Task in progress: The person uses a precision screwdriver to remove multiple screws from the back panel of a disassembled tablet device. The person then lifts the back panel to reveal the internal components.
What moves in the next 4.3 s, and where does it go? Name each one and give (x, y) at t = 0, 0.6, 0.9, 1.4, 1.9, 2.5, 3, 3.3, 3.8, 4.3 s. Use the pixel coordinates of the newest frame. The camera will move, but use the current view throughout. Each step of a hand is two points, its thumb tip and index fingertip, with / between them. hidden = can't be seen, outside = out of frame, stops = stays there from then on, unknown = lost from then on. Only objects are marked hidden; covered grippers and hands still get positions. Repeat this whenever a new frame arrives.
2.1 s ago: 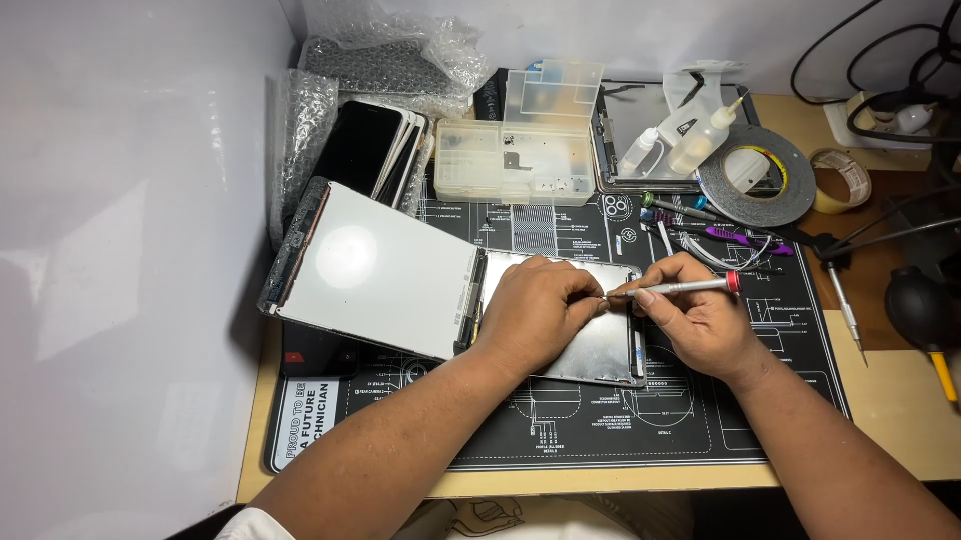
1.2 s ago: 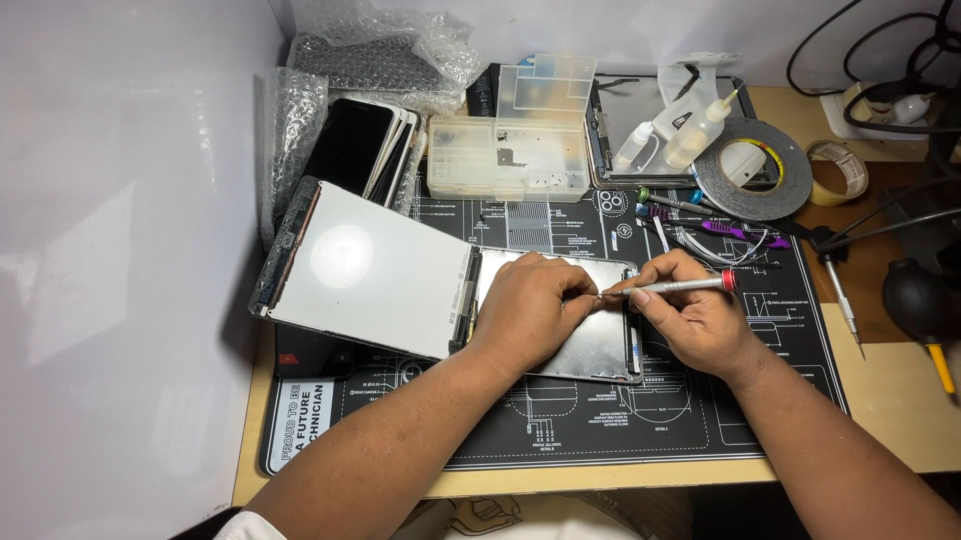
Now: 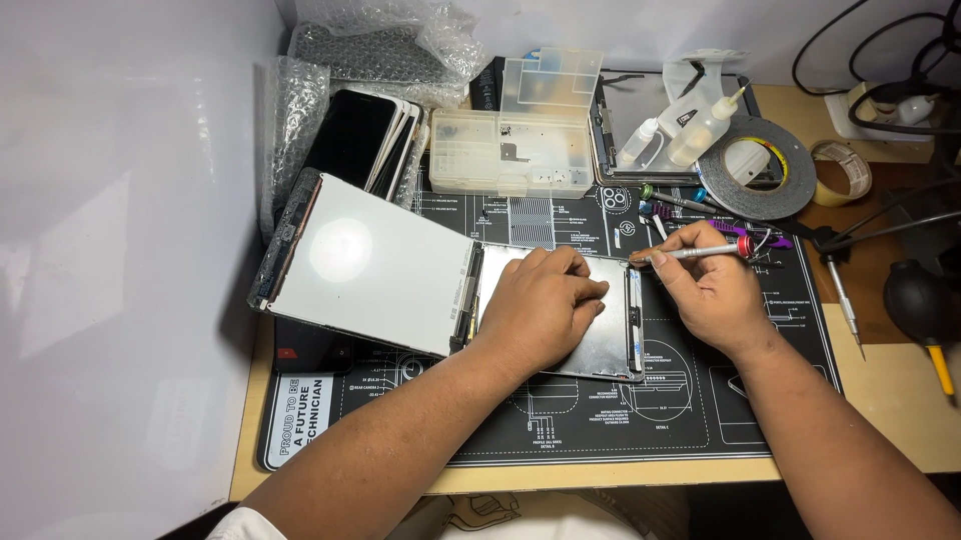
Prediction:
silver precision screwdriver with red cap: (697, 253) (691, 251) (692, 249) (662, 227) (660, 217) (656, 228) (657, 225) stops
left hand: (594, 303)/(597, 292) (592, 302)/(595, 291) (592, 303)/(596, 291) (592, 303)/(596, 292) (601, 327)/(603, 289) (616, 351)/(601, 289) stops
right hand: (657, 253)/(663, 252) (653, 251)/(661, 252) (653, 250)/(660, 252) (637, 250)/(648, 245) (638, 245)/(709, 166) (659, 226)/(676, 187) (659, 223)/(676, 185) (655, 229)/(681, 181) (643, 241)/(683, 180) (638, 239)/(640, 227)

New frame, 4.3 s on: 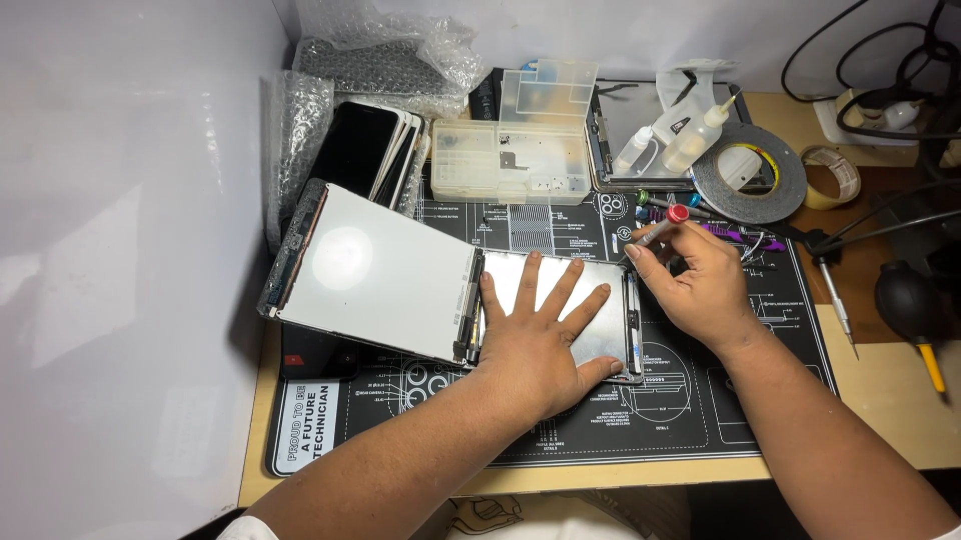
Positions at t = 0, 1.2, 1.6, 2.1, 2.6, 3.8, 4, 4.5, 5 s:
silver precision screwdriver with red cap: (658, 231) (625, 181) (620, 181) (613, 182) (660, 187) (645, 258) (644, 261) (645, 264) (664, 252)
left hand: (618, 358)/(600, 292) (628, 362)/(608, 288) (628, 363)/(607, 290) (628, 363)/(609, 289) (605, 339)/(594, 281) (568, 288)/(570, 281) (567, 288)/(573, 284) (567, 288)/(570, 287) (571, 300)/(568, 279)
right hand: (632, 243)/(634, 232) (602, 187)/(598, 177) (601, 187)/(598, 174) (593, 187)/(589, 174) (633, 192)/(626, 184) (625, 265)/(615, 258) (619, 270)/(610, 265) (617, 272)/(609, 267) (635, 258)/(624, 251)

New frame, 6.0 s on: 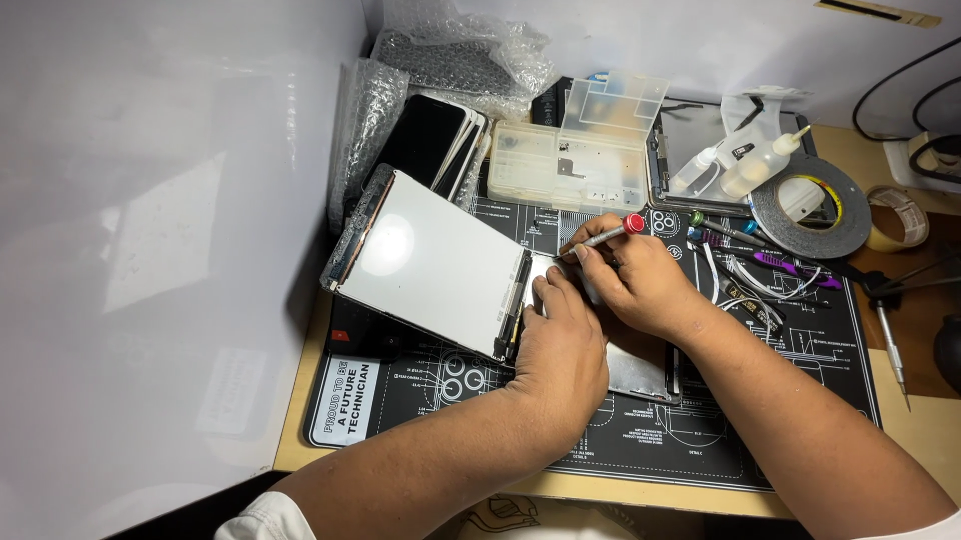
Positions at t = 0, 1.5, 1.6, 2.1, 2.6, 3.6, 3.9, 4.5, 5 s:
silver precision screwdriver with red cap: (602, 237) (578, 214) (573, 224) (564, 219) (574, 225) (574, 226) (579, 231) (558, 255) hidden
right hand: (579, 242)/(571, 239) (565, 239)/(573, 171) (581, 218)/(569, 178) (555, 227)/(547, 185) (574, 224)/(568, 183) (570, 232)/(572, 192) (577, 239)/(581, 199) (589, 258)/(592, 258) (586, 250)/(591, 258)

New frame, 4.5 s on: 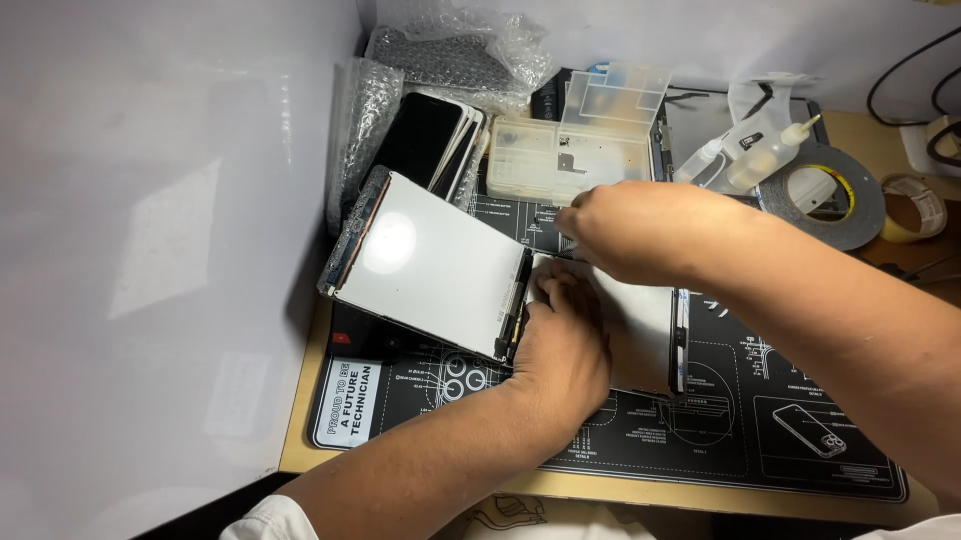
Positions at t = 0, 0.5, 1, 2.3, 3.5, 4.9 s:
silver precision screwdriver with red cap: (563, 245) hidden hidden hidden (682, 216) (708, 164)
left hand: (607, 345)/(573, 295) (607, 345)/(572, 294) (606, 338)/(568, 296) (643, 350)/(609, 298) (633, 339)/(606, 277) (648, 339)/(618, 284)
right hand: (595, 246)/(598, 247) (592, 239)/(597, 246) (585, 246)/(586, 241) (572, 249)/(582, 241) (688, 220)/(679, 205) (687, 173)/(689, 161)

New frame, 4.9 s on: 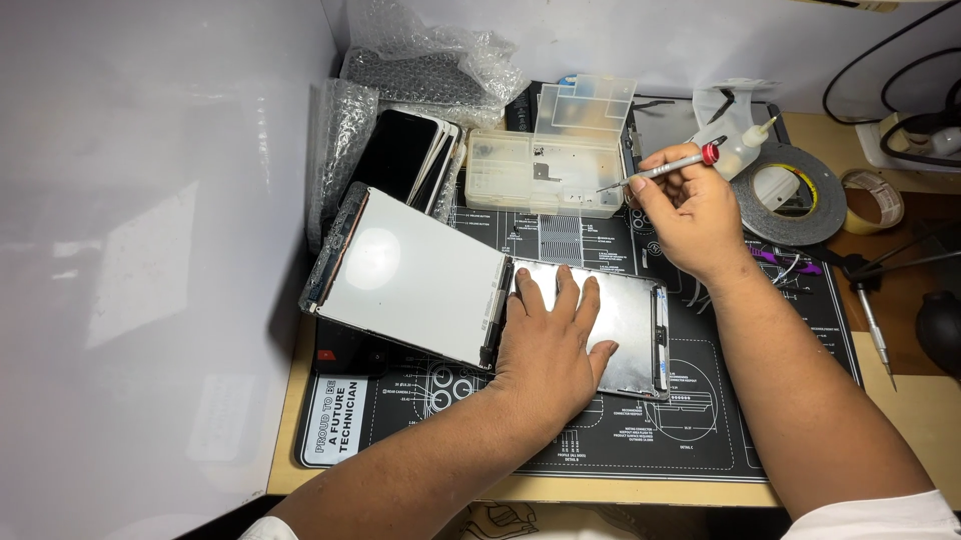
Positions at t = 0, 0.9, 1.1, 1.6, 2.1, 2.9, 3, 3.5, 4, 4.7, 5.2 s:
silver precision screwdriver with red cap: (662, 170) (689, 197) (687, 207) (688, 211) (700, 207) (675, 231) (676, 232) (679, 233) (684, 232) (652, 245) (645, 244)
left hand: (613, 339)/(584, 288) (599, 322)/(569, 285) (600, 322)/(569, 286) (603, 322)/(577, 286) (606, 321)/(582, 286) (613, 285)/(609, 280) (610, 286)/(608, 285) (608, 284)/(606, 285) (604, 292)/(593, 274) (617, 354)/(598, 302) (616, 351)/(598, 303)
right hand: (644, 179)/(644, 167) (666, 204)/(661, 205) (673, 211)/(670, 208) (665, 226)/(666, 214) (676, 215)/(675, 205) (651, 241)/(647, 236) (650, 241)/(647, 238) (651, 244)/(648, 241) (657, 240)/(654, 235) (630, 255)/(628, 250) (623, 251)/(623, 250)

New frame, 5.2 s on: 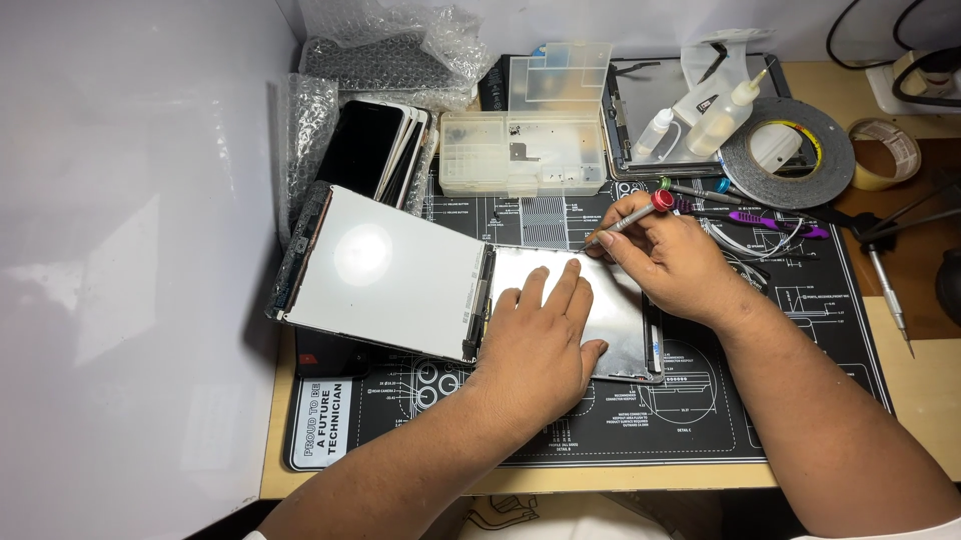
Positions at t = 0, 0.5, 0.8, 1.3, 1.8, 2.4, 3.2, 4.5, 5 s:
silver precision screwdriver with red cap: (628, 220) (602, 226) (590, 225) (593, 223) (571, 228) (569, 234) (570, 236) (672, 201) (669, 210)
left hand: (599, 337)/(581, 287) (597, 336)/(579, 286) (596, 336)/(578, 286) (594, 334)/(584, 278) (597, 336)/(582, 277) (607, 340)/(581, 279) (608, 340)/(581, 277) (621, 343)/(589, 275) (611, 340)/(572, 277)
right hand: (604, 230)/(605, 229) (588, 243)/(586, 230) (575, 237)/(577, 229) (598, 226)/(581, 194) (567, 244)/(582, 216) (580, 219)/(603, 218) (577, 226)/(597, 223) (646, 198)/(641, 203) (643, 210)/(634, 207)

